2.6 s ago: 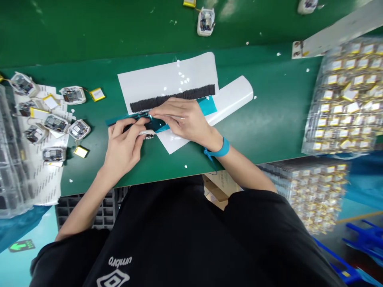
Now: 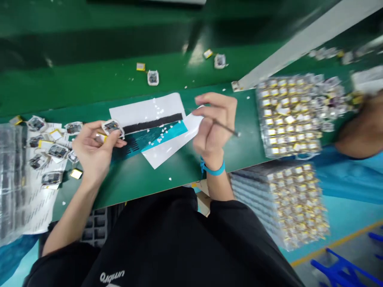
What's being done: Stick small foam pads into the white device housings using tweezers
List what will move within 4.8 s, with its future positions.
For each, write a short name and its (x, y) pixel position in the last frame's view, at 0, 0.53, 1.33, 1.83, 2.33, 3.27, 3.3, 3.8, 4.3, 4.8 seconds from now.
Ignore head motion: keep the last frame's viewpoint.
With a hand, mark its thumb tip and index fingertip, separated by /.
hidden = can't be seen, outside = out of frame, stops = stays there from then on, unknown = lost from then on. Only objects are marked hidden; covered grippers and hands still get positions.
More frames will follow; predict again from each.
metal tweezers: (217, 122) (209, 107) hidden hidden (204, 55) (197, 60) (196, 60) (192, 63) (221, 10) (193, 161)
white device housing with battery: (113, 128) (50, 106) stops
plain white glossy backing sheet: (177, 139) (178, 127) (178, 86) outside (111, 68) stops
white printed adhesive sheet: (43, 191) (43, 191) (43, 191) (43, 191) (43, 191) (42, 204) (39, 207) outside (87, 168) (160, 164)
left hand: (122, 125)/(107, 118) (144, 143)/(144, 132) (151, 173)/(153, 165) (129, 182)/(133, 174) (73, 218)/(56, 216) (18, 250)/(30, 243) (6, 255)/(19, 246) outside unknown
right hand: (209, 120)/(193, 113) (201, 113)/(208, 108) unknown

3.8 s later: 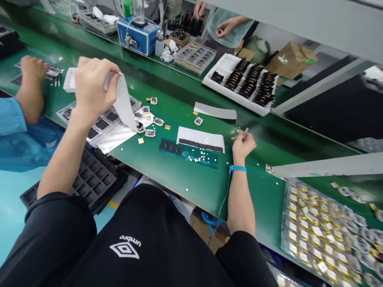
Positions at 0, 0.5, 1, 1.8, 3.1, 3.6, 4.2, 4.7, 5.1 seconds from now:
metal tweezers: (245, 134) (280, 119) (210, 189) (197, 189) (204, 194) (194, 170) (192, 176) (201, 173) (203, 177)
white device housing with battery: (199, 121) (199, 121) (199, 121) (199, 121) (184, 113) (185, 160) (181, 162) (180, 167) (181, 169)
white printed adhesive sheet: (124, 104) (158, 138) (190, 169) (176, 162) stops
right hand: (239, 129)/(243, 129) (278, 118)/(261, 124) (209, 186)/(208, 181) (200, 185)/(197, 181) (209, 186)/(211, 176) (194, 162)/(194, 157) (192, 165)/(188, 162) (195, 167)/(194, 165) (195, 170)/(194, 168)

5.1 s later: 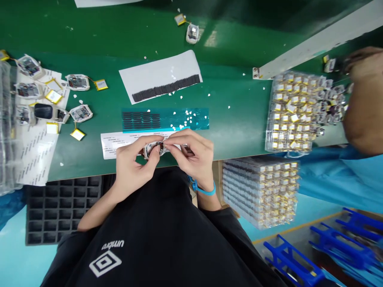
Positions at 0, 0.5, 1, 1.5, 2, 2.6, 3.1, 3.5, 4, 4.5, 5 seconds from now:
metal tweezers: (183, 148) (178, 150) (177, 149) (180, 167) (178, 178) (203, 156) (204, 153) (224, 144) (203, 130) (200, 122) (200, 120)
white device housing with battery: (154, 149) (157, 148) (150, 147) (159, 159) (164, 167) (180, 161) (182, 155) (188, 149) (168, 148) stops
left hand: (161, 146)/(166, 141) (169, 144)/(171, 142) (164, 143)/(161, 139) (167, 153)/(161, 149) (167, 157)/(165, 160) (175, 160)/(181, 155) (181, 156)/(185, 150) (188, 148)/(192, 148) (171, 146)/(174, 145) (172, 144)/(176, 143) (172, 143)/(173, 146)
right hand: (170, 143)/(167, 144) (179, 141)/(169, 140) (177, 137)/(170, 128) (184, 151)/(168, 150) (178, 162)/(166, 154) (183, 160)/(179, 158) (185, 152)/(182, 153) (237, 132)/(207, 141) (202, 126)/(194, 130) (195, 113)/(193, 125) (197, 116)/(192, 126)

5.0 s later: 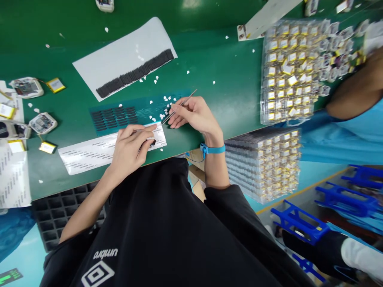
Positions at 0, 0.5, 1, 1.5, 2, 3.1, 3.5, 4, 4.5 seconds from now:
metal tweezers: (180, 107) (181, 107) (181, 120) (169, 126) (162, 126) (151, 107) (172, 105) (153, 156) (143, 152)
white device housing with battery: (148, 142) (148, 142) (138, 143) (135, 147) (131, 150) (131, 123) (48, 99) (94, 116) (91, 119)
left hand: (155, 138)/(158, 141) (156, 139)/(160, 141) (148, 148)/(151, 129) (148, 154)/(151, 132) (145, 154)/(147, 133) (128, 123)/(138, 120) (75, 111)/(70, 109) (110, 115)/(101, 121) (102, 117)/(88, 131)
right hand: (172, 103)/(174, 115) (180, 97)/(179, 112) (174, 110)/(165, 126) (159, 120)/(155, 132) (152, 120)/(149, 135) (146, 105)/(138, 105) (165, 105)/(152, 99) (142, 146)/(127, 149) (135, 145)/(123, 149)

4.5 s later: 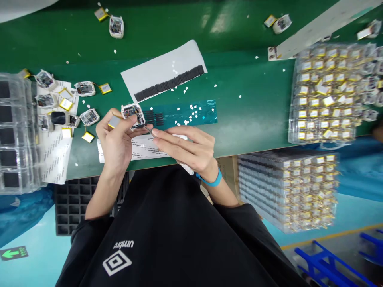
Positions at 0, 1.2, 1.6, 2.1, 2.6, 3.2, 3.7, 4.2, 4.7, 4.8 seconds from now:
metal tweezers: (171, 150) (174, 153) (183, 150) (199, 152) (204, 133) (172, 156) (173, 144) hidden hidden hidden
white device housing with battery: (133, 116) (144, 117) (99, 59) (84, 56) (46, 46) stops
white device housing with battery: (116, 27) (116, 27) (116, 27) (89, 20) hidden (146, 142) (142, 144) (155, 145) (158, 141) (157, 141)
left hand: (142, 115)/(128, 125) (152, 116)/(146, 120) (111, 69)/(99, 57) (115, 25)/(97, 23) (138, 82)/(134, 75) (161, 137)/(159, 128) (155, 136)/(156, 134) (168, 139)/(167, 137) (172, 136)/(164, 128) (171, 135)/(161, 129)
right hand: (164, 142)/(155, 144) (171, 144)/(156, 144) (177, 142)/(170, 136) (195, 145)/(190, 143) (200, 130)/(187, 119) (164, 138)/(158, 137) (165, 138)/(162, 139) (182, 134)/(164, 134) (180, 131)/(168, 130) (180, 132)/(170, 131)

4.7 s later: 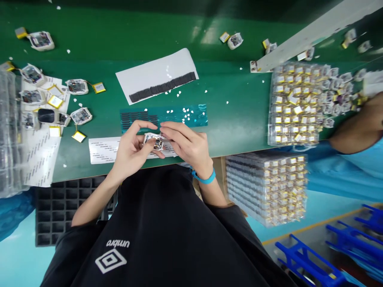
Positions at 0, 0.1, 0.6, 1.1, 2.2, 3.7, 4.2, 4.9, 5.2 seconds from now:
metal tweezers: hidden hidden (174, 146) (177, 132) (200, 131) (198, 124) (204, 119) (196, 123) (194, 124)
white device housing with battery: (154, 141) (153, 141) (156, 145) (162, 148) (172, 145) stops
left hand: (167, 137)/(159, 129) (166, 136)/(155, 129) (162, 139)/(153, 140) (164, 146)/(158, 147) (174, 145)/(177, 145) (174, 144)/(176, 145) (175, 144)/(175, 144) (179, 155)/(185, 138) (178, 154)/(184, 137)
right hand: (174, 132)/(163, 131) (174, 133)/(165, 132) (172, 140)/(162, 135) (161, 138)/(165, 142) (208, 123)/(193, 137) (189, 124)/(190, 134) (202, 115)/(195, 127) (188, 122)/(183, 134) (187, 122)/(182, 134)

